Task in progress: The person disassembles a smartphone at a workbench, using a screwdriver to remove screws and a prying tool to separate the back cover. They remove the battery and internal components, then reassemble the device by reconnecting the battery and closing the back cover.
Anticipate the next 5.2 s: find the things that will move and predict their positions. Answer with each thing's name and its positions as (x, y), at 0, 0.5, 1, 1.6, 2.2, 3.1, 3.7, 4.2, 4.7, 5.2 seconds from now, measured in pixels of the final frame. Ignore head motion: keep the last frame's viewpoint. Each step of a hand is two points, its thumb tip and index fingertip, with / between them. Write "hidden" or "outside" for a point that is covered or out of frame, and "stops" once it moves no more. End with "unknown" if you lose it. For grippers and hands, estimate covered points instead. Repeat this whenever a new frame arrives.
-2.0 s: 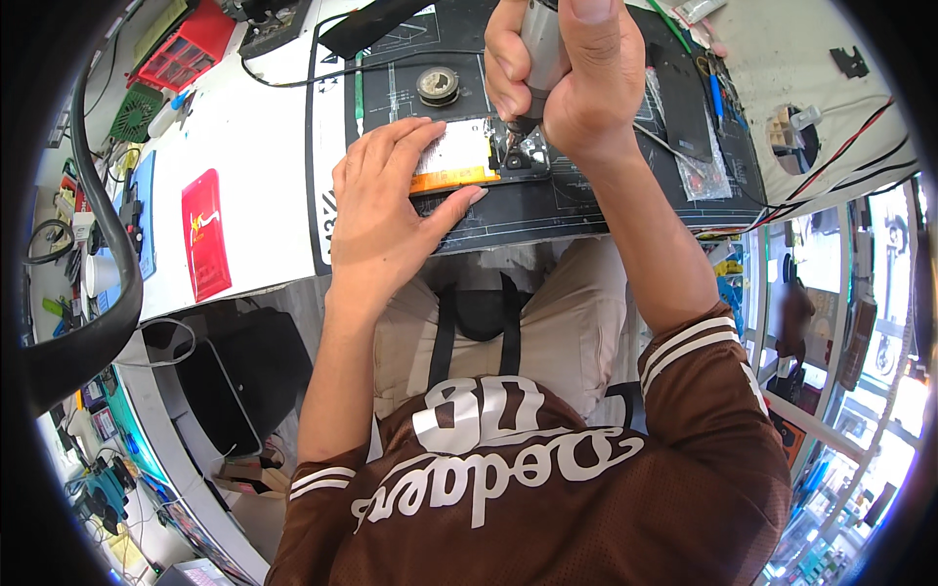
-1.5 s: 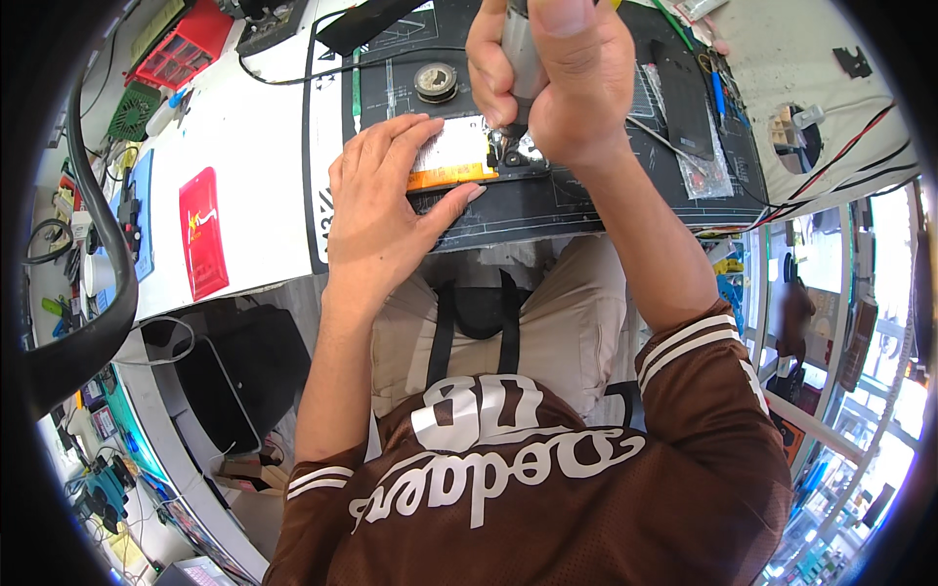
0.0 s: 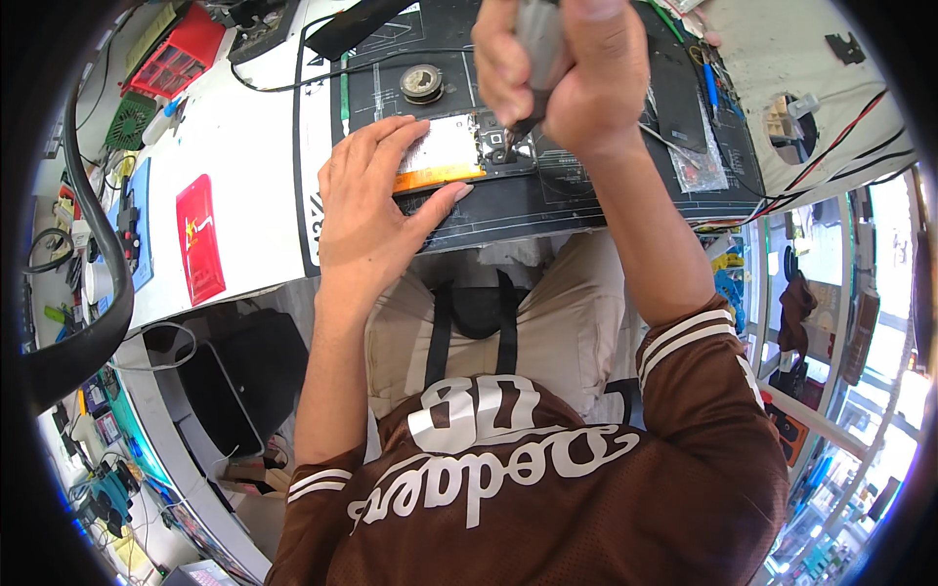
silver electric screwdriver: (541, 41) (575, 49) (536, 56) (594, 49) (569, 57) (589, 35) (578, 32) (576, 14) (563, 19) (585, 10)

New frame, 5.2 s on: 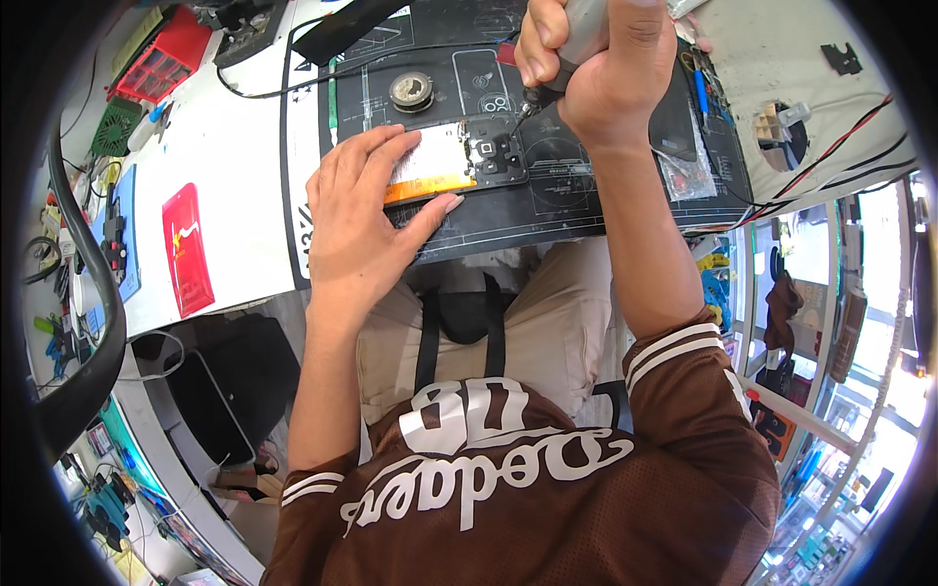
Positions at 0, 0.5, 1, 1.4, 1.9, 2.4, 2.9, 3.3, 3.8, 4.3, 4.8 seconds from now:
silver electric screwdriver: (585, 23) (548, 38) (591, 22) (627, 23) (632, 22) (642, 23) (663, 34) (668, 36) (676, 40) (699, 41) (703, 46)
round metal magnet: (412, 92) (412, 92) (412, 92) (412, 92) (416, 85) (470, 101) (488, 103) (492, 109) (491, 145) (509, 137) (514, 137)
left hand: (446, 201)/(412, 141) (446, 204)/(413, 141) (441, 197)/(412, 137) (424, 114)/(389, 67) (424, 109)/(427, 58) (447, 111)/(496, 79) (467, 120)/(518, 88) (473, 126)/(516, 90) (468, 168)/(515, 130) (490, 152)/(530, 116) (493, 151)/(534, 118)
right hand: outside outside outside (712, 3)/outside outside (726, 5)/outside (753, 19)/outside (756, 23)/outside (772, 27)/outside (785, 39)/outside (785, 44)/outside

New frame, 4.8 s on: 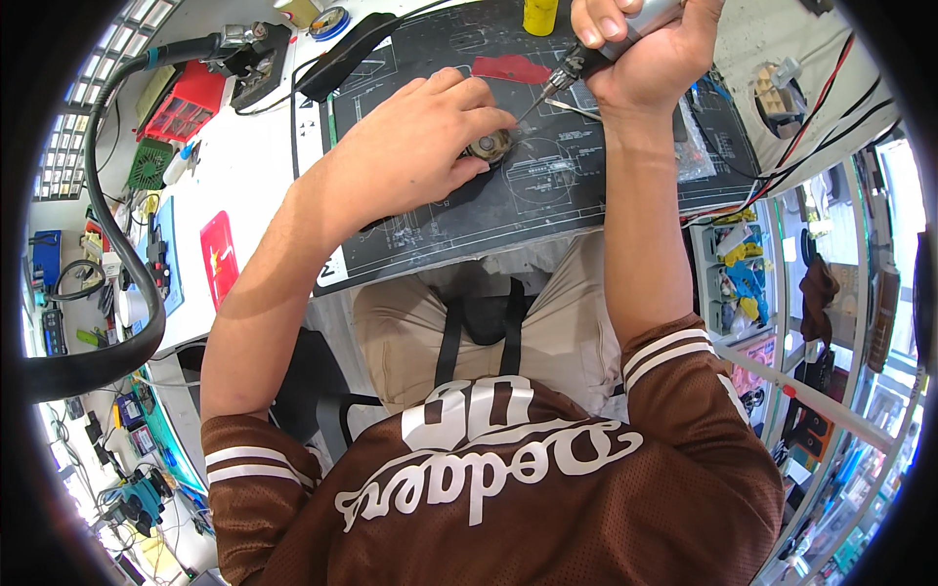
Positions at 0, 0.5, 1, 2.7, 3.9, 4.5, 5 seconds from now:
silver electric screwdriver: (648, 15) (647, 17) (639, 18) (623, 3) (375, 16) (340, 76) (326, 91)
round metal magnet: (491, 144) (449, 138) (417, 134) (432, 85) hidden hidden hidden
left hand: (476, 159)/(509, 123) (441, 155)/(466, 115) (411, 159)/(430, 108) (432, 104)/(444, 61) (415, 228)/(379, 162) (429, 231)/(390, 164) (428, 230)/(388, 164)
right hand: outside outside outside outside outside (300, 19)/(312, 25) (284, 46)/(299, 46)

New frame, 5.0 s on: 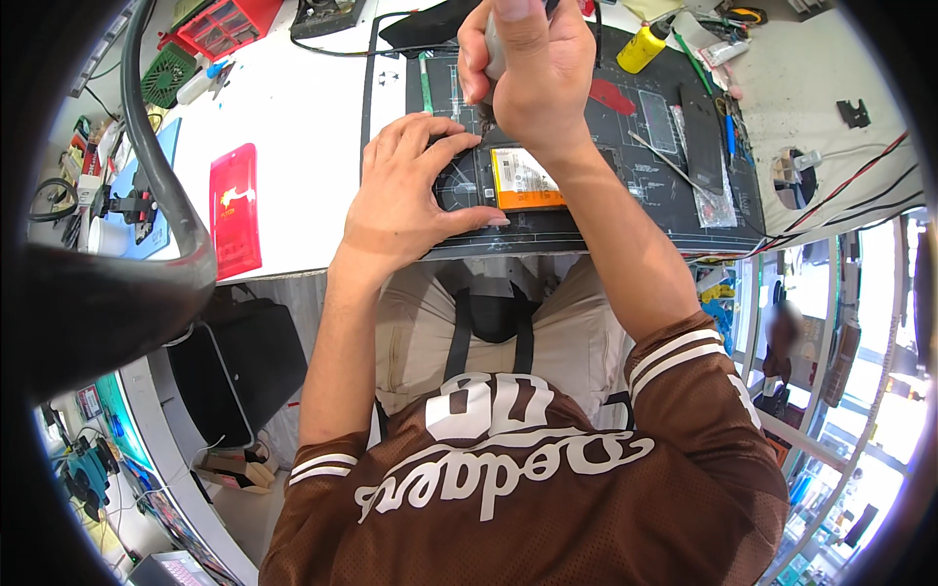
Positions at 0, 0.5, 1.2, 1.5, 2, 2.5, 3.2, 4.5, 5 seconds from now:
silver electric screwdriver: (495, 47) (543, 32) (517, 56) (509, 59) (513, 56) (508, 60) (541, 52) (553, 76) (524, 94)
right hand: outside outside outside outside/(479, 1) outside outside outside outside (572, 10)/(463, 23)

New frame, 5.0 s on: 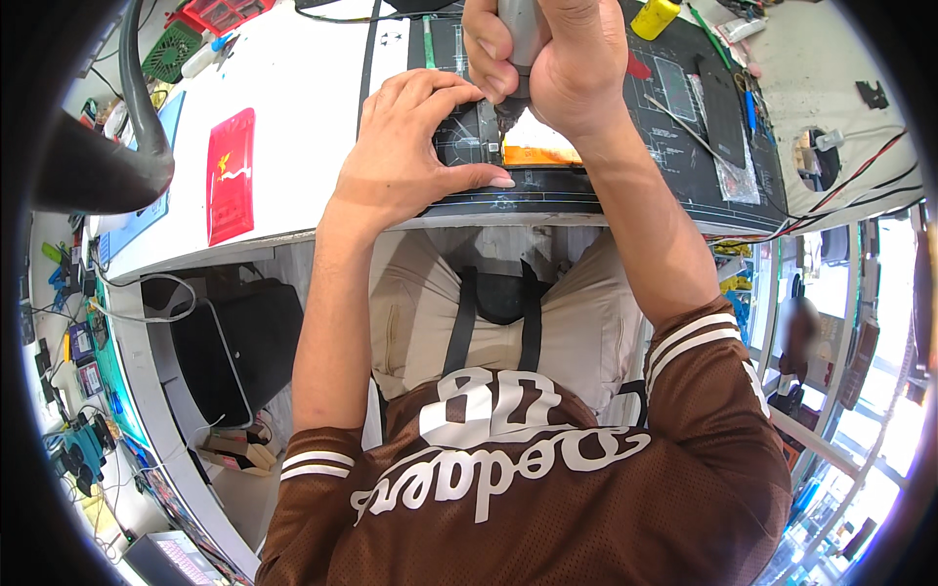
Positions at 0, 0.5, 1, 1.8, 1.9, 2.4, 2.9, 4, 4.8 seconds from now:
silver electric screwdriver: (522, 25) (519, 24) (520, 25) (556, 13) outside outside outside (648, 16) (618, 29)
round metal magnet: hidden hidden hidden hidden hidden (520, 43) (407, 107) (455, 142) (453, 148)
left hand: (501, 180)/(472, 96) (500, 183)/(472, 97) (503, 192)/(473, 95) (499, 189)/(473, 95) (493, 166)/(470, 88) (535, 66)/(509, 25) (412, 128)/(421, 77) (450, 164)/(478, 117) (454, 166)/(487, 125)
right hand: outside outside outside outside outside (796, 6)/outside unknown

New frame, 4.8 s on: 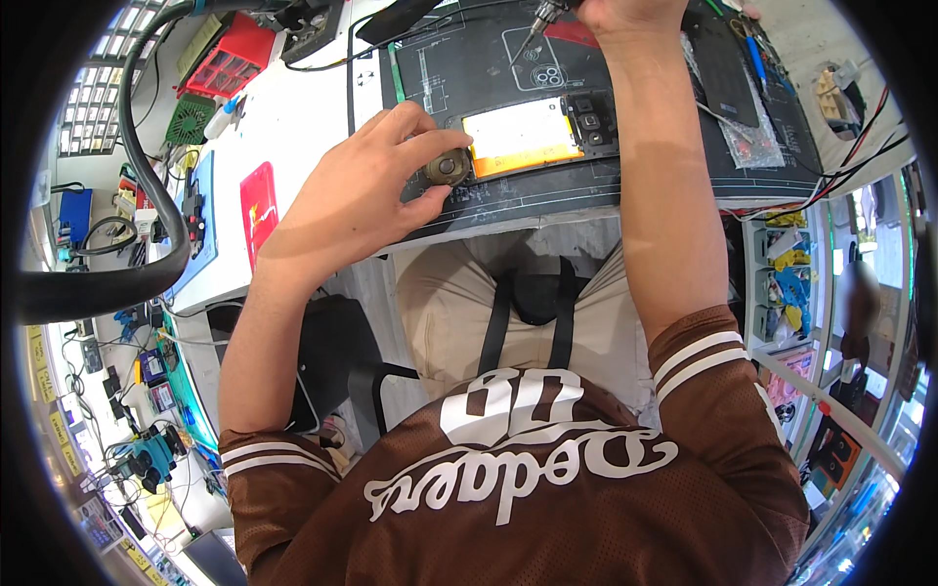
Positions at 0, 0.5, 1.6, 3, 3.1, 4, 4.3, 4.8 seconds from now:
opened smartphone with exposed battery: (533, 136) (533, 136) (533, 136) (533, 136) (551, 134) (567, 90) (597, 61) (513, 90)
silver electric screwdriver: (554, 9) (551, 14) (553, 8) (477, 8) (481, 9) (509, 1) stops
round metal magnet: (447, 166) (457, 161) (425, 106) (471, 43) stops
left hand: (436, 188)/(459, 142) (443, 183)/(475, 139) (419, 127)/(437, 83) (531, 157)/(511, 89) (539, 184)/(520, 99) (550, 106)/(529, 96) (583, 111)/(565, 68) (554, 201)/(469, 53)

